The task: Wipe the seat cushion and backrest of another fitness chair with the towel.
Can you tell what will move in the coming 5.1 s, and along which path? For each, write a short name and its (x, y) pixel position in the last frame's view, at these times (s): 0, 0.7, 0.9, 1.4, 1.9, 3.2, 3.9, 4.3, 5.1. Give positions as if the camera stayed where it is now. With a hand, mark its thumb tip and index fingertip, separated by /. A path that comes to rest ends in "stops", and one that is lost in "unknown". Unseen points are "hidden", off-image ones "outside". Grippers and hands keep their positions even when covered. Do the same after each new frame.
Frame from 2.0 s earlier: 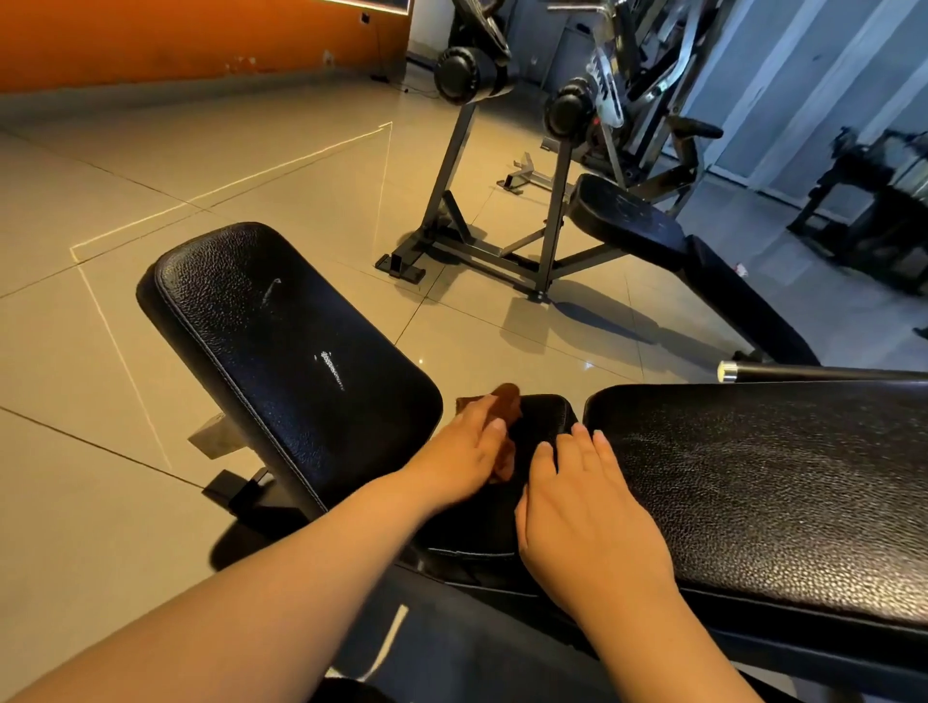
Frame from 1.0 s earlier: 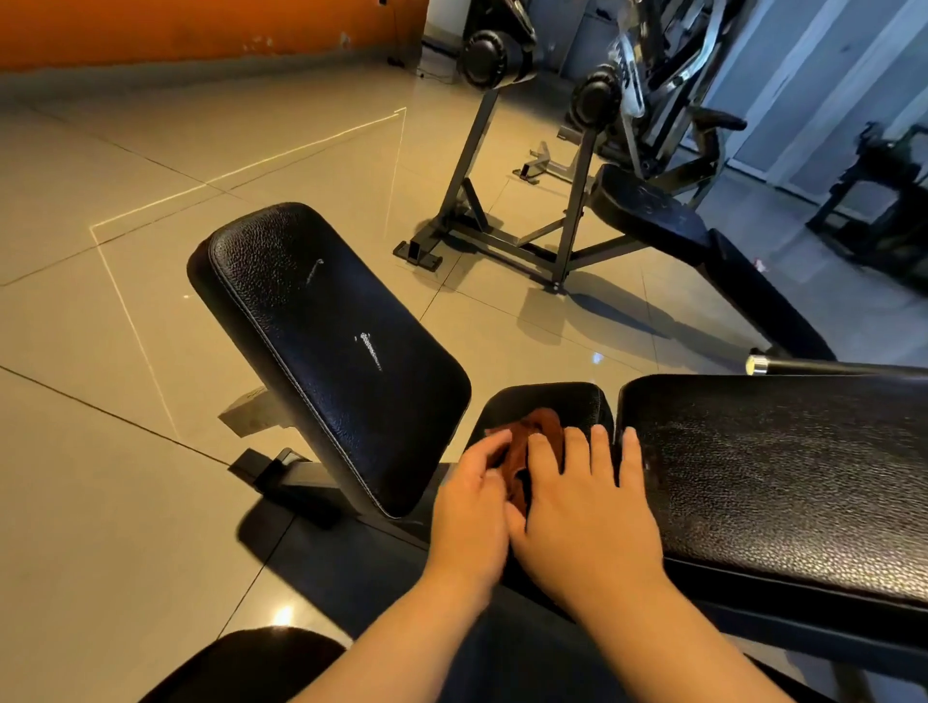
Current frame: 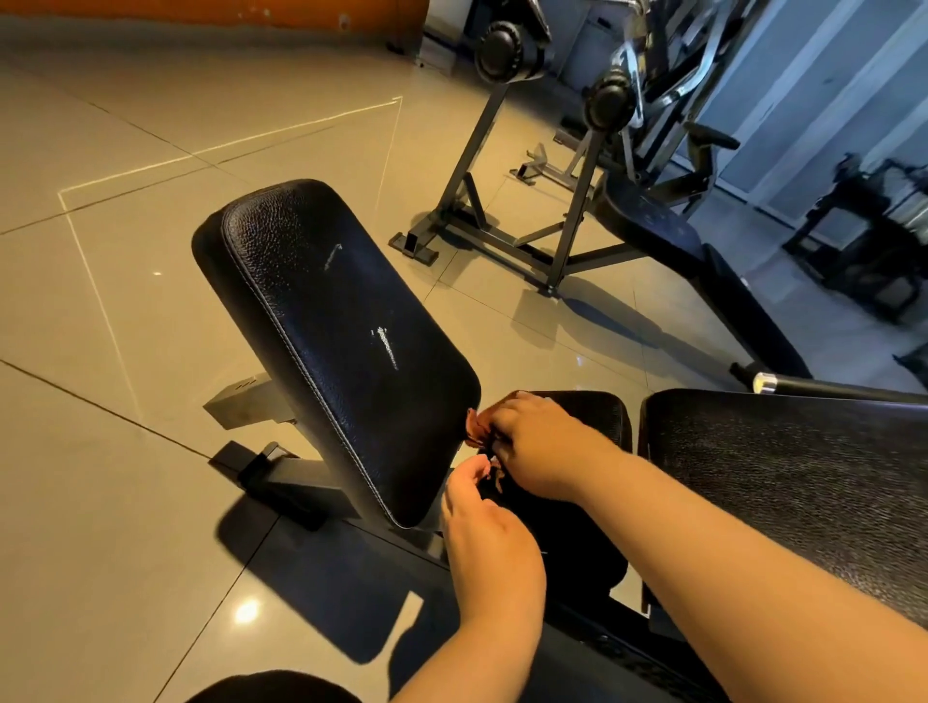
small reddish-brown towel: (483, 433) (535, 452) (563, 441) (526, 460) (502, 434) (682, 428) (568, 429) (526, 438) (505, 449)
left hand: (479, 501)/(487, 448) (519, 501)/(541, 493) (544, 512)/(538, 469) (513, 515)/(518, 473) (515, 515)/(519, 483) (635, 517)/(643, 468) (519, 511)/(549, 476) (474, 521)/(484, 465) (449, 519)/(450, 467)
right hand: (495, 441)/(486, 420) (555, 474)/(544, 452) (577, 471)/(567, 445) (548, 479)/(528, 451) (520, 455)/(503, 415) (686, 468)/(669, 414) (562, 467)/(550, 453) (497, 485)/(484, 455) (493, 496)/(463, 456)

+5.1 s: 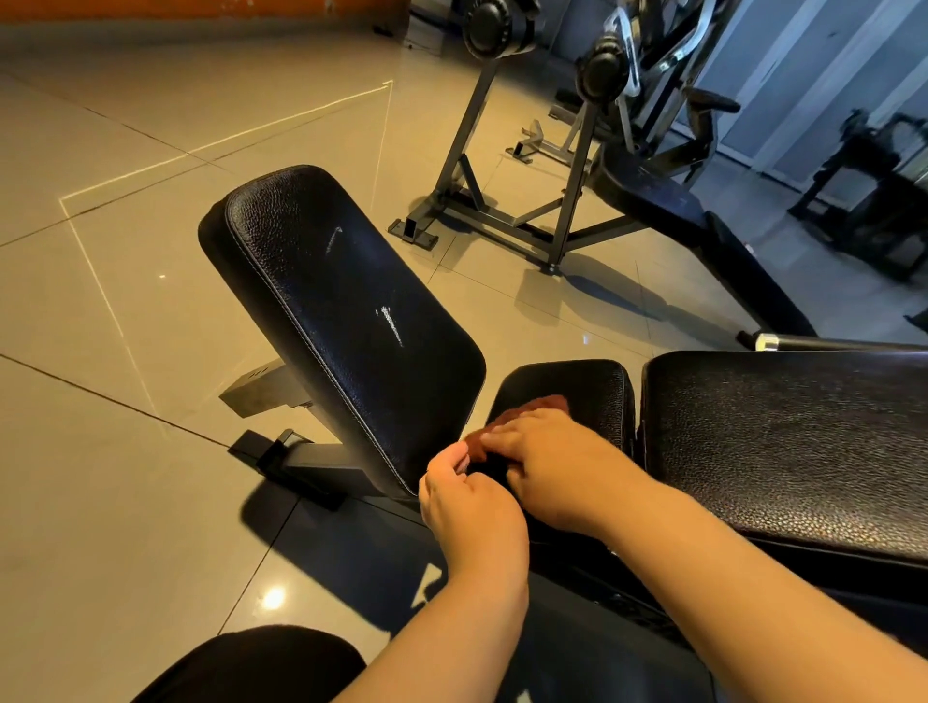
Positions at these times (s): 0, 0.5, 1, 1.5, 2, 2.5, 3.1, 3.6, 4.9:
small reddish-brown towel: (513, 417) (517, 451) (554, 403) (526, 411) (485, 415) (605, 427) (799, 357) (806, 362) (918, 389)
left hand: (463, 485)/(461, 437) (481, 479)/(482, 431) (473, 479)/(472, 428) (487, 464)/(483, 424) (491, 463)/(484, 425) (535, 446)/(537, 405) (703, 429)/(695, 393) (692, 428)/(696, 387) (814, 438)/(779, 388)
right hand: (503, 462)/(473, 427) (546, 463)/(508, 442) (578, 422)/(551, 387) (533, 445)/(497, 419) (518, 431)/(484, 414) (652, 448)/(598, 413) (836, 394)/(806, 355) (775, 413)/(747, 378) (893, 463)/(854, 384)

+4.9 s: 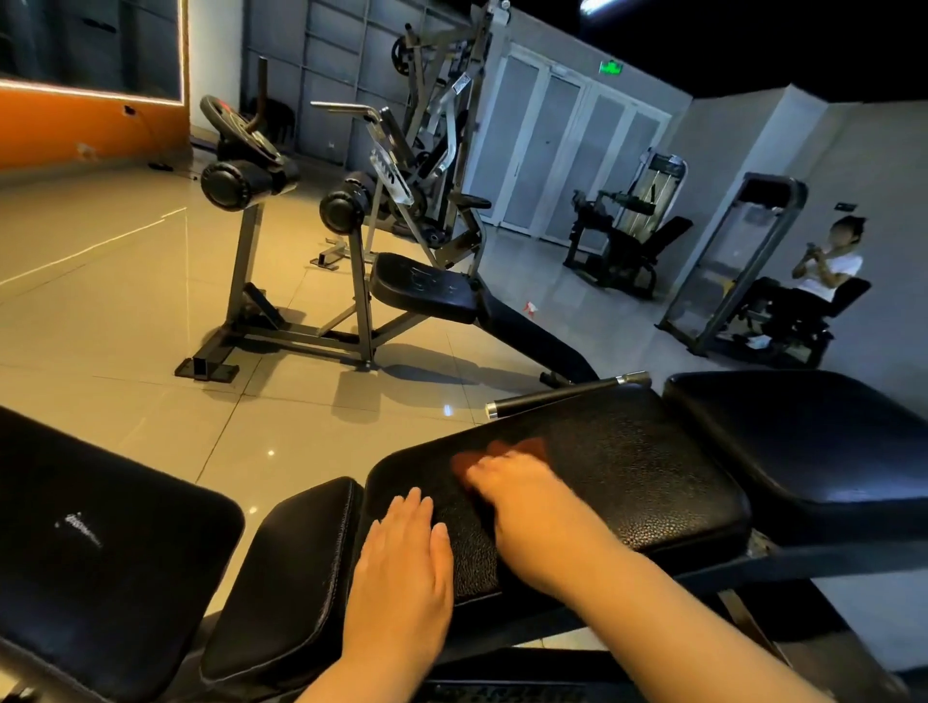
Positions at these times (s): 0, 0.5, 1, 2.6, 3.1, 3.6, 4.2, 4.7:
small reddish-brown towel: (500, 452) (564, 390) (493, 447) (593, 394) (568, 436) (550, 453) (540, 422) (664, 411)
left hand: (437, 516)/(429, 477) (478, 499)/(479, 454) (464, 507)/(469, 473) (385, 560)/(373, 525) (385, 563)/(375, 517) (420, 545)/(413, 494) (565, 447)/(545, 405) (663, 437)/(670, 388)
right hand: (495, 512)/(471, 458) (546, 419)/(535, 397) (486, 489)/(467, 444) (564, 432)/(562, 415) (550, 487)/(536, 448) (534, 494)/(516, 444) (669, 442)/(654, 394) (683, 442)/(673, 386)

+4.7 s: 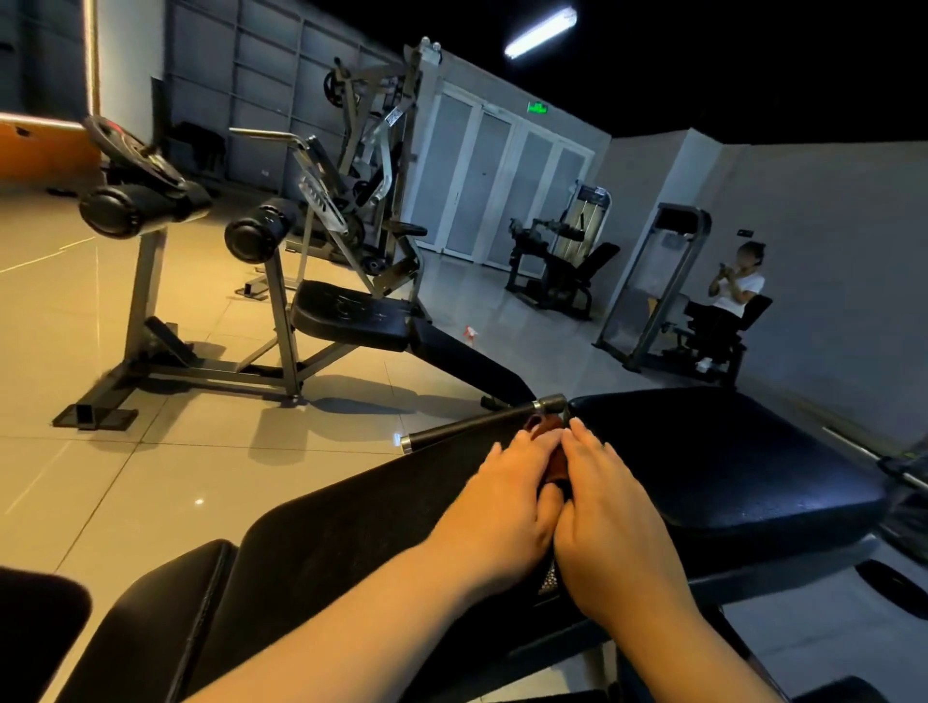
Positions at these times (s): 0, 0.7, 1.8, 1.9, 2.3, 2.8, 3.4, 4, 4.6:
small reddish-brown towel: (552, 442) (331, 515) outside outside outside outside outside outside outside
left hand: (551, 471)/(558, 416) (331, 551)/(329, 491) outside/(12, 700) outside outside outside outside outside outside
right hand: (569, 476)/(561, 414) (564, 505)/(551, 451) outside/(39, 686) outside outside outside outside outside outside

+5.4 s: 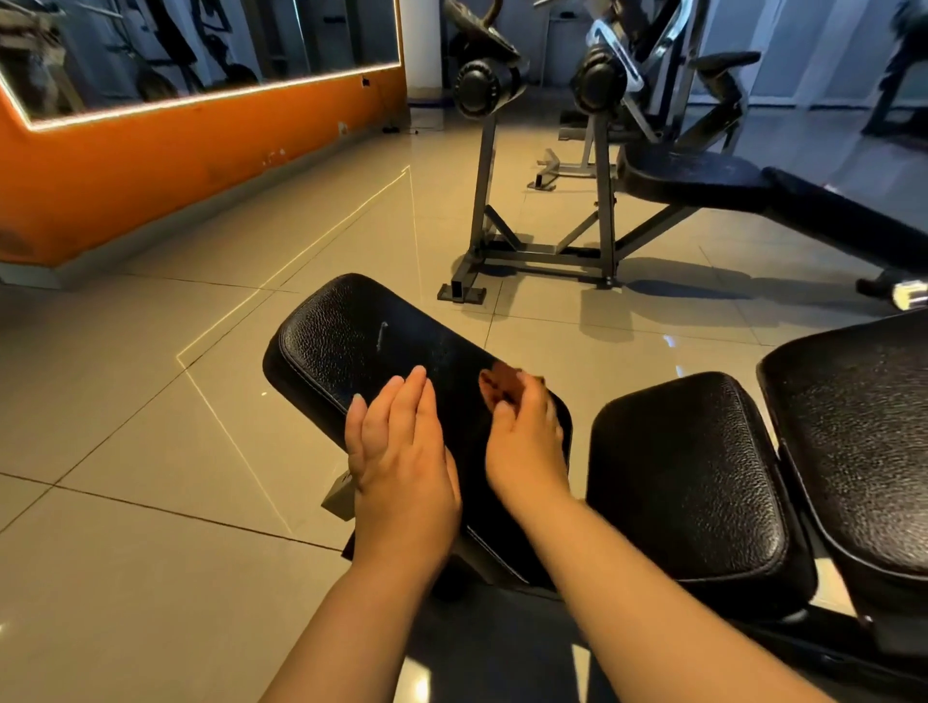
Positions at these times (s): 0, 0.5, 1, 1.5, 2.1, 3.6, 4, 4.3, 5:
small reddish-brown towel: (502, 384) (526, 418) (526, 390) (525, 443) (540, 391) (535, 412) (541, 406) (523, 423) (509, 410)
left hand: (437, 442)/(422, 383) (440, 441)/(423, 383) (437, 446)/(426, 386) (437, 441)/(423, 386) (439, 439)/(424, 385) (448, 433)/(443, 387) stops
right hand: (506, 401)/(514, 370) (528, 433)/(539, 405) (522, 394)/(533, 363) (522, 459)/(542, 420) (541, 400)/(560, 384) (536, 445)/(551, 404) (549, 417)/(581, 389) (534, 424)/(559, 397) (514, 406)/(540, 378)

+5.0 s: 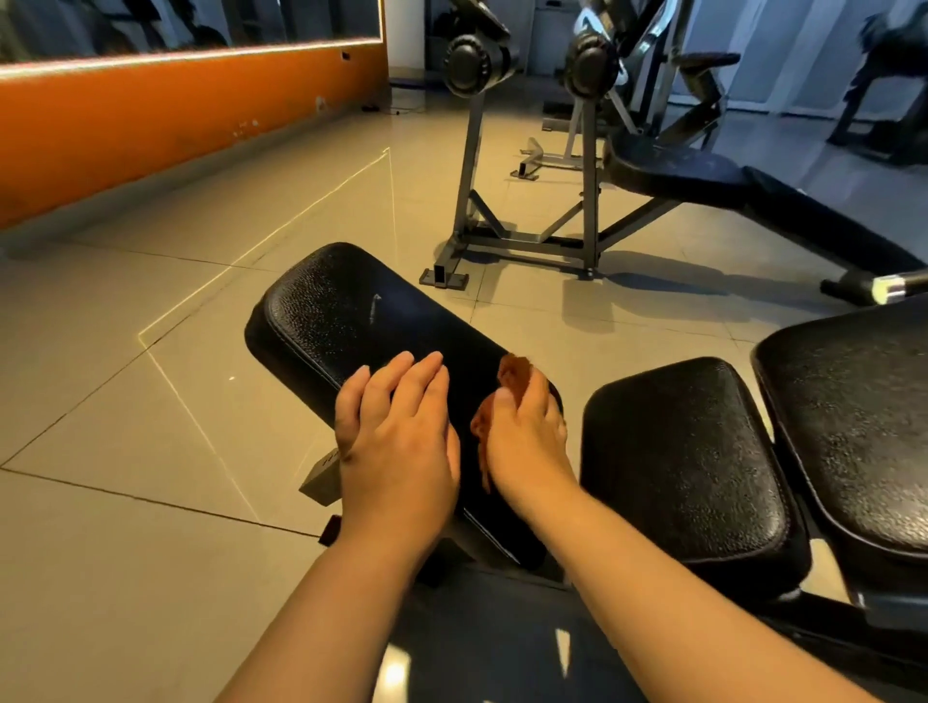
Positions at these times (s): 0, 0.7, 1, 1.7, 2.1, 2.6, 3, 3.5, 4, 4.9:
small reddish-brown towel: (502, 391) (451, 352) (438, 361) (407, 338) (407, 341) (337, 269) (358, 273) (351, 298) (385, 252) (478, 346)
left hand: (446, 413)/(438, 369) (425, 400)/(416, 356) (421, 393)/(411, 348) (359, 376)/(334, 312) (343, 380)/(312, 304) (321, 358)/(290, 292) (312, 342)/(292, 287) (369, 337)/(362, 265) (393, 285)/(381, 219) (481, 389)/(473, 331)
right hand: (509, 387)/(534, 359) (456, 336)/(464, 300) (444, 345)/(451, 308) (407, 339)/(404, 283) (411, 344)/(405, 287) (341, 279)/(335, 232) (351, 276)/(362, 244) (455, 396)/(468, 342) (480, 415)/(504, 368) (504, 426)/(517, 374)

